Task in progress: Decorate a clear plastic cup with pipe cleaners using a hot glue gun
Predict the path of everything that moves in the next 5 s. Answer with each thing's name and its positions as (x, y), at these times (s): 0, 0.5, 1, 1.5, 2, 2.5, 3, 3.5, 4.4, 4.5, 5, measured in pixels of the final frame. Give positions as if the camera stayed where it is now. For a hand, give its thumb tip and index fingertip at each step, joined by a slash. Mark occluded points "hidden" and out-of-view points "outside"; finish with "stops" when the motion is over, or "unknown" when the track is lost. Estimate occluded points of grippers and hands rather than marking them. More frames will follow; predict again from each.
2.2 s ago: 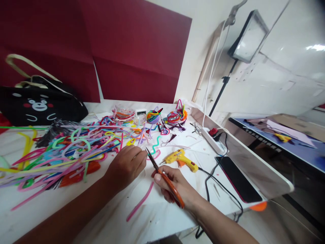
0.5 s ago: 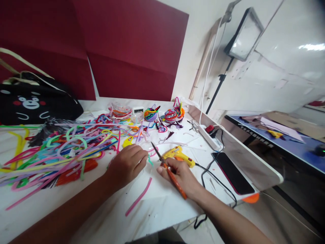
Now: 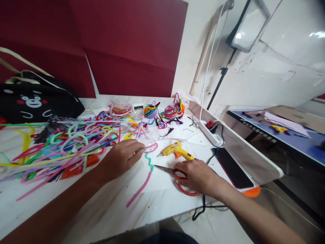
green zigzag pipe cleaner: (149, 160) (151, 161) (153, 162) (153, 162) (153, 162) (153, 162) (153, 162) (153, 166) (149, 176) (149, 177) (154, 165)
clear plastic cup with pink trim: (149, 144) (149, 144) (150, 144) (151, 143) (151, 136) (158, 133) (148, 128) (139, 131) (137, 132) (138, 132) (142, 135)
short straight green pipe cleaner: (143, 164) (138, 172) (133, 180) stops
left hand: (143, 151)/(145, 151) (146, 174)/(144, 179) (144, 146)/(147, 139) (151, 149)/(151, 137) (150, 143)/(150, 129) (148, 129)/(148, 119) (135, 130)/(138, 132) (129, 133)/(128, 135) (128, 134)/(127, 135) (128, 135)/(128, 134) (133, 136)/(133, 137)

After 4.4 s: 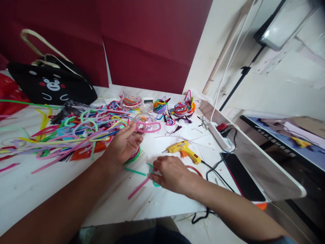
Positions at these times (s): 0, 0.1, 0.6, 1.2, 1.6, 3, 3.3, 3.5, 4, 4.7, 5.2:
green zigzag pipe cleaner: (152, 171) (153, 171) (160, 160) (158, 136) (158, 138) (157, 135) stops
clear plastic cup with pink trim: (146, 124) (147, 124) (151, 128) (155, 133) (157, 133) stops
left hand: (136, 126)/(135, 126) (137, 126)/(137, 126) (141, 128)/(142, 128) (149, 132)/(148, 134) (153, 136)/(150, 137) (145, 136)/(145, 133) (146, 137)/(147, 133) stops
right hand: (151, 176)/(155, 173) (151, 176)/(155, 175) (161, 161)/(161, 161) (167, 142)/(164, 142) (169, 143)/(162, 143) (168, 135)/(168, 139) (168, 135)/(169, 138) stops

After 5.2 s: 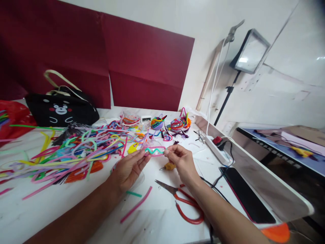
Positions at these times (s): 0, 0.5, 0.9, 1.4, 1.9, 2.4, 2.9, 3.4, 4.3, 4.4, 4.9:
green zigzag pipe cleaner: (155, 151) (157, 155) (154, 155) (154, 154) (154, 152) (155, 152) (156, 151) (156, 149) (151, 150) (148, 155) (150, 154)
clear plastic cup with pink trim: (153, 147) (153, 149) (153, 149) (153, 148) (153, 147) (154, 147) (154, 147) (155, 148) (158, 154) (161, 152) (161, 152)
left hand: (143, 154)/(145, 150) (147, 154)/(149, 148) (146, 153)/(147, 150) (149, 154)/(149, 149) (145, 153)/(144, 150) (143, 154)/(143, 151) (144, 153)/(144, 150) (144, 152)/(146, 149) (157, 159)/(155, 159) (158, 159)/(156, 162) (159, 160)/(155, 167)
right hand: (164, 151)/(166, 152) (160, 157)/(162, 152) (160, 156)/(160, 154) (162, 154)/(161, 153) (164, 150)/(164, 153) (165, 150)/(165, 152) (163, 154)/(164, 150) (167, 148)/(167, 152) (163, 151)/(163, 154) (161, 155)/(161, 157) (156, 163)/(159, 163)

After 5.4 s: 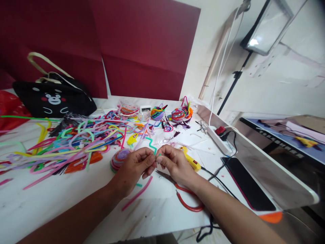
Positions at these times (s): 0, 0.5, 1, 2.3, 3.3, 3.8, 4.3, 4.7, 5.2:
green zigzag pipe cleaner: (152, 145) (149, 150) (148, 146) (145, 149) (155, 144) stops
left hand: (159, 155)/(153, 163) (151, 145)/(148, 154) (156, 150)/(153, 156) (155, 152)/(153, 162) (146, 145)/(147, 142) (150, 146)/(148, 154) (150, 144)/(149, 153) (147, 145)/(151, 144) (147, 146)/(150, 142)
right hand: (155, 157)/(158, 161) (153, 159)/(155, 160) (155, 155)/(158, 157) (156, 151)/(160, 158) (164, 146)/(164, 149) (164, 143)/(163, 149) (165, 141)/(164, 148) (165, 148)/(164, 143) (165, 148)/(161, 145)

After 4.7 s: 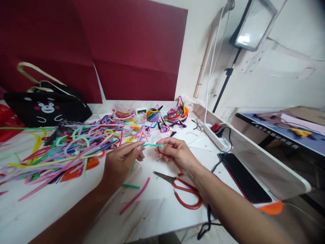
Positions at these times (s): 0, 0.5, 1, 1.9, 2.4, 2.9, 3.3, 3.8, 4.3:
green zigzag pipe cleaner: (152, 145) (150, 146) (152, 147) (152, 148) (152, 147) (170, 124) (174, 125) (166, 127) (162, 127)
clear plastic cup with pink trim: (158, 139) (158, 139) (158, 139) (158, 139) (158, 139) (158, 139) (158, 138) (154, 140) (148, 140)
left hand: (141, 147)/(145, 146) (141, 148)/(144, 144) (145, 148)/(144, 145) (146, 147)/(148, 153) (144, 148)/(147, 146) (157, 137)/(152, 133) (157, 136)/(156, 135) (152, 140)/(153, 134) (146, 142)/(145, 132)
right hand: (159, 149)/(158, 145) (158, 149)/(155, 146) (156, 150)/(158, 143) (156, 152)/(158, 146) (158, 150)/(159, 146) (176, 130)/(177, 128) (177, 129)/(179, 128) (170, 133)/(171, 133) (169, 134)/(170, 133)

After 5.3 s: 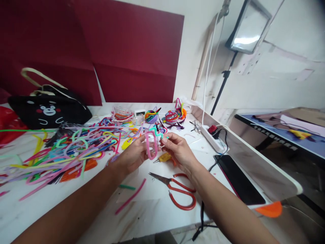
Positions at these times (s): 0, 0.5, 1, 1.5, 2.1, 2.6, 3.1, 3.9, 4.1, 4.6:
green zigzag pipe cleaner: (156, 131) (151, 138) (150, 140) (158, 148) hidden hidden hidden (162, 147) stops
clear plastic cup with pink trim: (152, 144) (139, 143) (137, 143) (135, 143) (143, 142) (152, 143) (147, 139) (146, 140) (147, 143) (136, 132)
yellow hot glue gun: (167, 157) (167, 157) (167, 157) (167, 157) (167, 157) (167, 157) (167, 157) (174, 156) (174, 156) (171, 152)
left hand: (155, 144)/(155, 138) (151, 140)/(148, 141) unknown
right hand: (162, 139)/(163, 140) (156, 145)/(159, 146) (155, 145)/(158, 146) (160, 143)/(161, 139) (154, 152)/(154, 153) (162, 148)/(158, 147) (155, 151)/(153, 149) (177, 161)/(181, 158) (180, 163)/(182, 160) (179, 159)/(180, 156)

